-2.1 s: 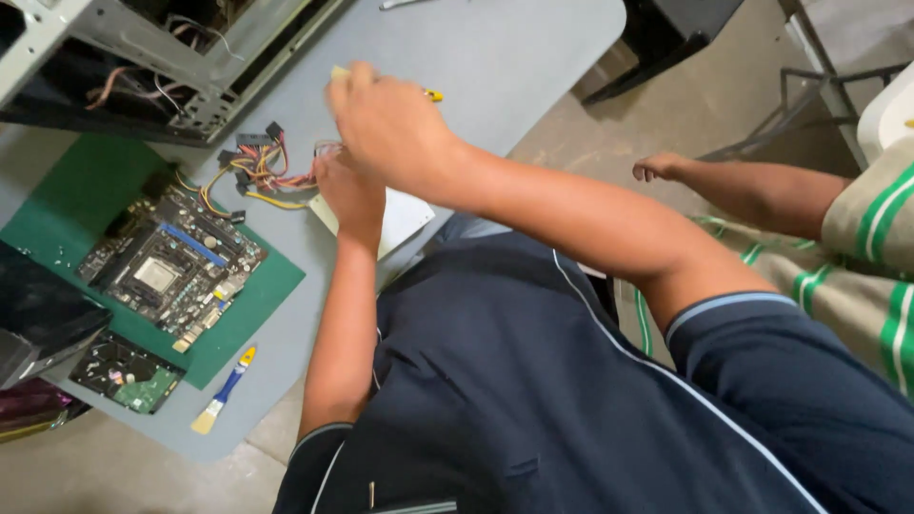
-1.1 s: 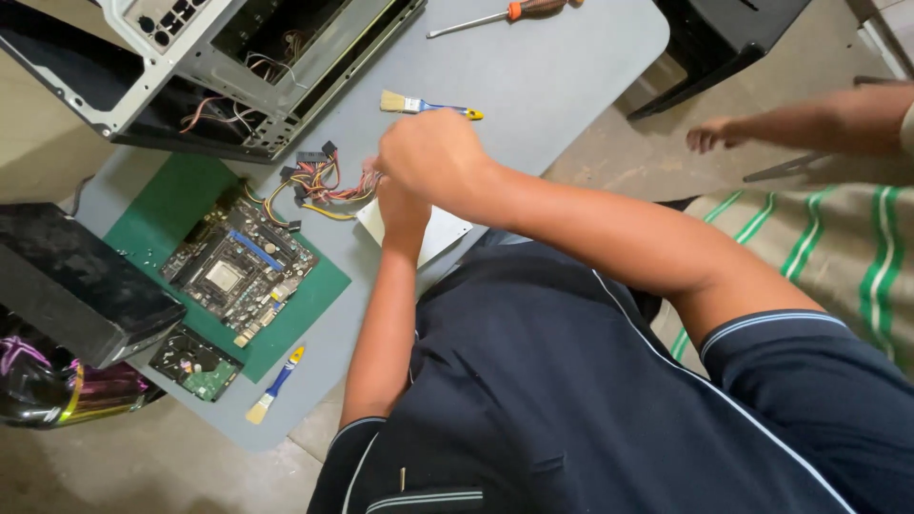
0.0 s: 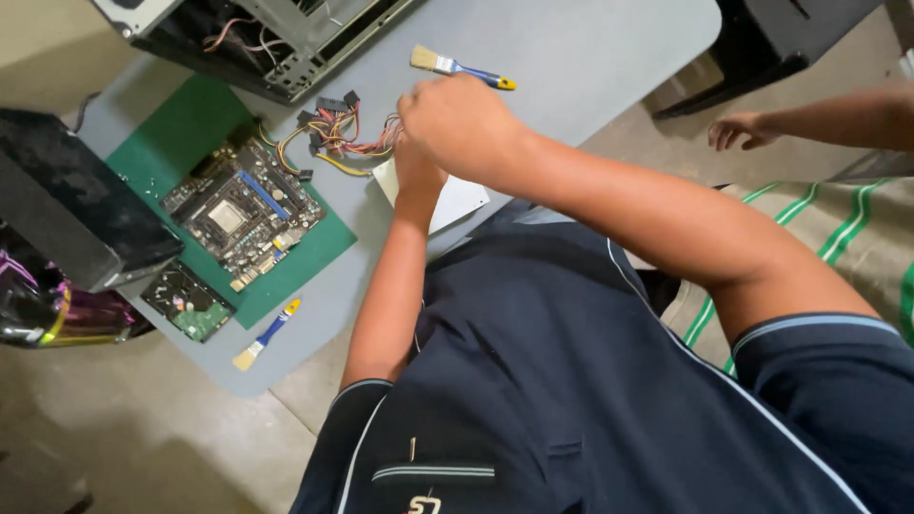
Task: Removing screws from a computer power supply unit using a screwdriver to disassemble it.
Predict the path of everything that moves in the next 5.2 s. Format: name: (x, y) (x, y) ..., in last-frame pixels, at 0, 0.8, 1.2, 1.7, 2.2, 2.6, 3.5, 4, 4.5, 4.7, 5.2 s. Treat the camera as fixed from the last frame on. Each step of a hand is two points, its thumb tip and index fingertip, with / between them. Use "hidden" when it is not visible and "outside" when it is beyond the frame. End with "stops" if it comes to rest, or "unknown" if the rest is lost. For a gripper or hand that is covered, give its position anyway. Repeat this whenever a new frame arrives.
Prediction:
black and orange screwdriver: hidden hidden (459, 111) (476, 99) (487, 101) (467, 110) (492, 94) (498, 94) (476, 111) (470, 109) (476, 135)
small screw: hidden hidden hidden hidden hidden hidden (417, 124) (421, 131) (400, 146) (386, 143) (381, 140)
left hand: (420, 145)/(442, 113) (290, 280)/(288, 258) (269, 321)/(264, 311) (186, 314)/(185, 305) (173, 277)/(177, 283) (168, 283)/(172, 285) (399, 132)/(404, 133) (402, 134)/(408, 136) (391, 149)/(399, 152) (373, 147)/(385, 141) (381, 146)/(390, 144)
right hand: (443, 126)/(431, 122) (467, 109)/(458, 94) (456, 106)/(470, 77) (475, 88)/(473, 72) (473, 85)/(493, 78) (449, 100)/(474, 70) (506, 65)/(514, 84) (513, 64)/(519, 80) (493, 82)/(499, 94) (494, 74)/(489, 91) (508, 117)/(500, 119)

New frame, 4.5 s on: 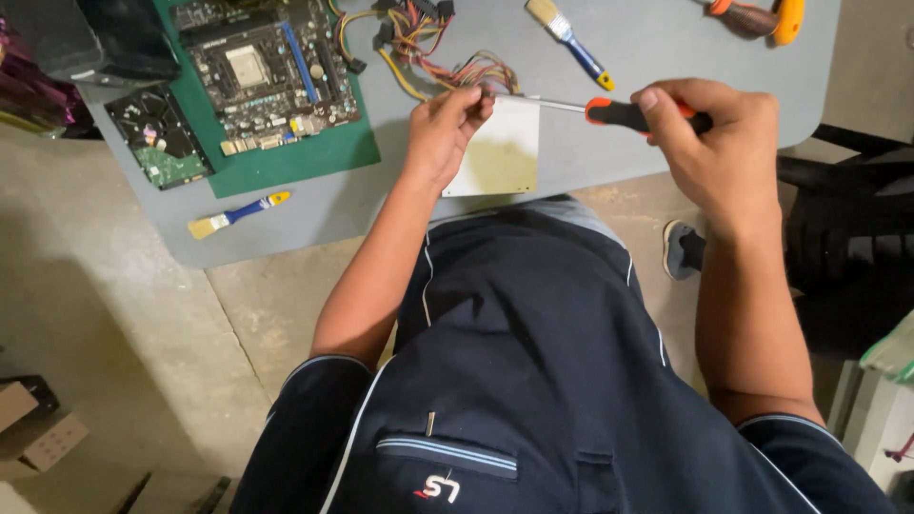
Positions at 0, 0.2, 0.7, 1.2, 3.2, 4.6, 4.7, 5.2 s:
black and orange screwdriver: (610, 111) (604, 105) (590, 134) (638, 198) hidden (558, 166) (561, 170) (546, 177)
small screw: (488, 94) (476, 84) (475, 78) hidden hidden hidden hidden hidden
left hand: (478, 92)/(484, 100) (462, 81)/(475, 79) (473, 85)/(481, 87) (518, 197)/(537, 136) (547, 178)/(539, 178) (544, 179)/(544, 163) (546, 176)/(539, 171) (543, 180)/(540, 174)
right hand: (650, 92)/(642, 106) (654, 84)/(634, 98) (637, 135)/(623, 130) (644, 203)/(660, 192) (567, 176)/(583, 164) (563, 164)/(588, 176) (568, 174)/(572, 174) (548, 188)/(564, 180)

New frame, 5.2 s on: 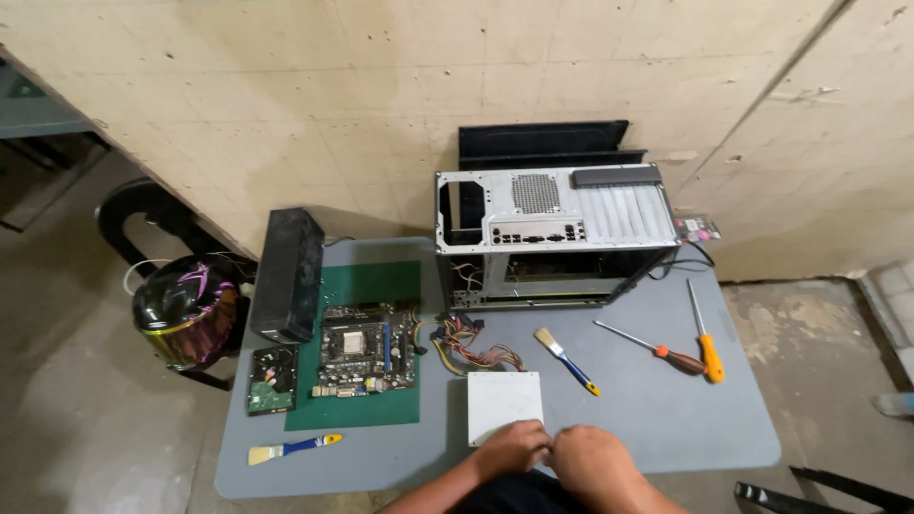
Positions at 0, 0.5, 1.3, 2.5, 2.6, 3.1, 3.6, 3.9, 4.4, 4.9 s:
black and orange screwdriver: (550, 451) (548, 442) (548, 436) (541, 427) (541, 426) (543, 438) (543, 444) (581, 435) (552, 391) (508, 413)
left hand: (549, 456)/(546, 451) (540, 450)/(546, 452) (534, 467)/(551, 447) (538, 451)/(536, 434) (539, 459)/(535, 439) (527, 454)/(534, 451) (527, 452)/(531, 447) (487, 427)/(489, 426) (429, 484)/(434, 469) (314, 380)/(322, 374)
right hand: (552, 460)/(565, 457) (565, 451)/(560, 445) (573, 451)/(558, 441) (556, 453)/(548, 442) (558, 456)/(554, 442) (540, 460)/(558, 443) (537, 452)/(561, 448) (567, 437)/(596, 452) (559, 396)/(569, 392) (519, 415)/(527, 405)

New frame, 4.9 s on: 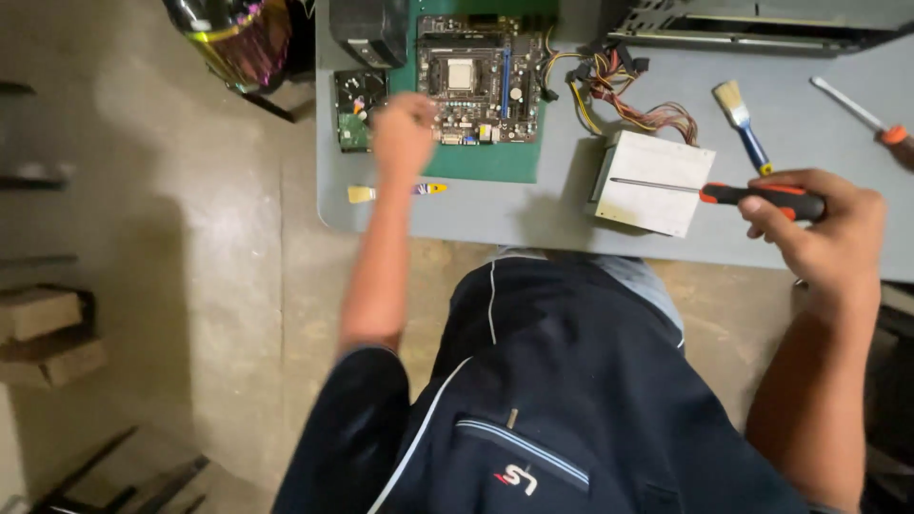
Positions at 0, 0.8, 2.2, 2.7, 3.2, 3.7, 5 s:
black and orange screwdriver: (724, 194) (743, 203) (788, 260) (817, 260) (810, 245) (767, 242) (767, 230)
small screw: hidden hidden (639, 203) (635, 204) (625, 187) (616, 174) (632, 165)
left hand: (424, 115)/(434, 109) (369, 80)/(361, 74) (639, 206)/(644, 198) (629, 204)/(632, 199) (618, 188)/(620, 180) (612, 175)/(613, 164) (626, 171)/(639, 160)
right hand: (748, 200)/(761, 188) (765, 214)/(779, 201) (793, 276)/(815, 258) (831, 275)/(847, 257) (819, 266)/(835, 244) (777, 271)/(797, 250) (782, 255)/(802, 234)

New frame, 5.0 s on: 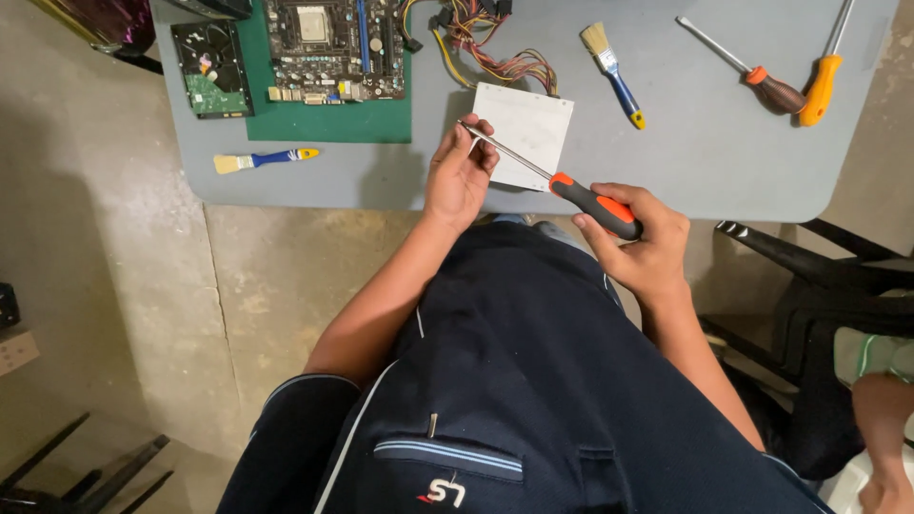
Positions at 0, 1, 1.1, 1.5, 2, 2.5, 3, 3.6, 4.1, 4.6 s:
black and orange screwdriver: (568, 188) (528, 207) (527, 207) (521, 203) (479, 193) (462, 180) (470, 174) (501, 160) (497, 163) (506, 167)
small screw: (466, 126) (468, 177) (468, 176) (467, 175) hidden hidden hidden (469, 187) stops
left hand: (460, 132)/(473, 119) (469, 175)/(467, 167) (469, 174)/(465, 169) (467, 173)/(466, 174) (471, 179)/(466, 176) (462, 178)/(468, 179) (460, 185)/(470, 174) (460, 182)/(467, 169) (463, 181)/(468, 170) (461, 181)/(461, 182)
right hand: (583, 213)/(596, 191) (530, 222)/(541, 202) (529, 222)/(540, 202) (522, 218)/(534, 198) (471, 199)/(499, 189) (442, 184)/(479, 161) (474, 166)/(501, 161) (493, 163)/(521, 159) (492, 170)/(519, 160) (500, 173)/(521, 152)

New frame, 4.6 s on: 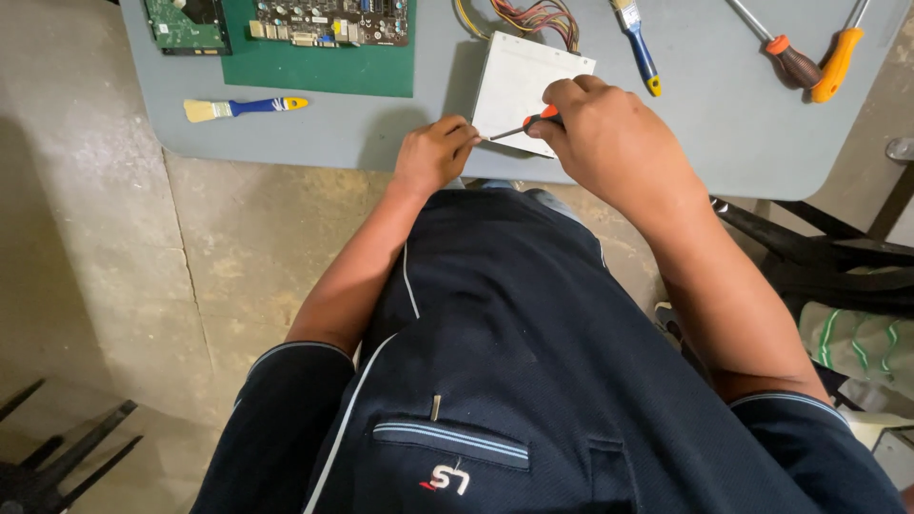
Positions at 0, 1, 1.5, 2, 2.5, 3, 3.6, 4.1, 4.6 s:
black and orange screwdriver: (540, 120) (551, 97) (604, 129) (617, 139) (615, 143) (617, 141) (613, 133) (609, 132) (559, 130)
small screw: (484, 138) (463, 106) (479, 108) (495, 120) (493, 131) (497, 131) (503, 136) (501, 137) (489, 125)
left hand: (472, 137)/(472, 138) (446, 106)/(448, 108) (472, 117)/(468, 105) (485, 122)/(477, 113) (487, 129)/(477, 121) (494, 132)/(489, 127) (497, 132)/(497, 135) (494, 137)/(494, 130) (491, 123)/(477, 112)
right hand: (535, 127)/(557, 104) (566, 104)/(581, 81) (653, 125)/(652, 124) (666, 136)/(668, 131) (668, 137)/(668, 133) (668, 133)/(670, 130) (648, 124)/(654, 116) (643, 112)/(649, 119) (563, 145)/(578, 120)

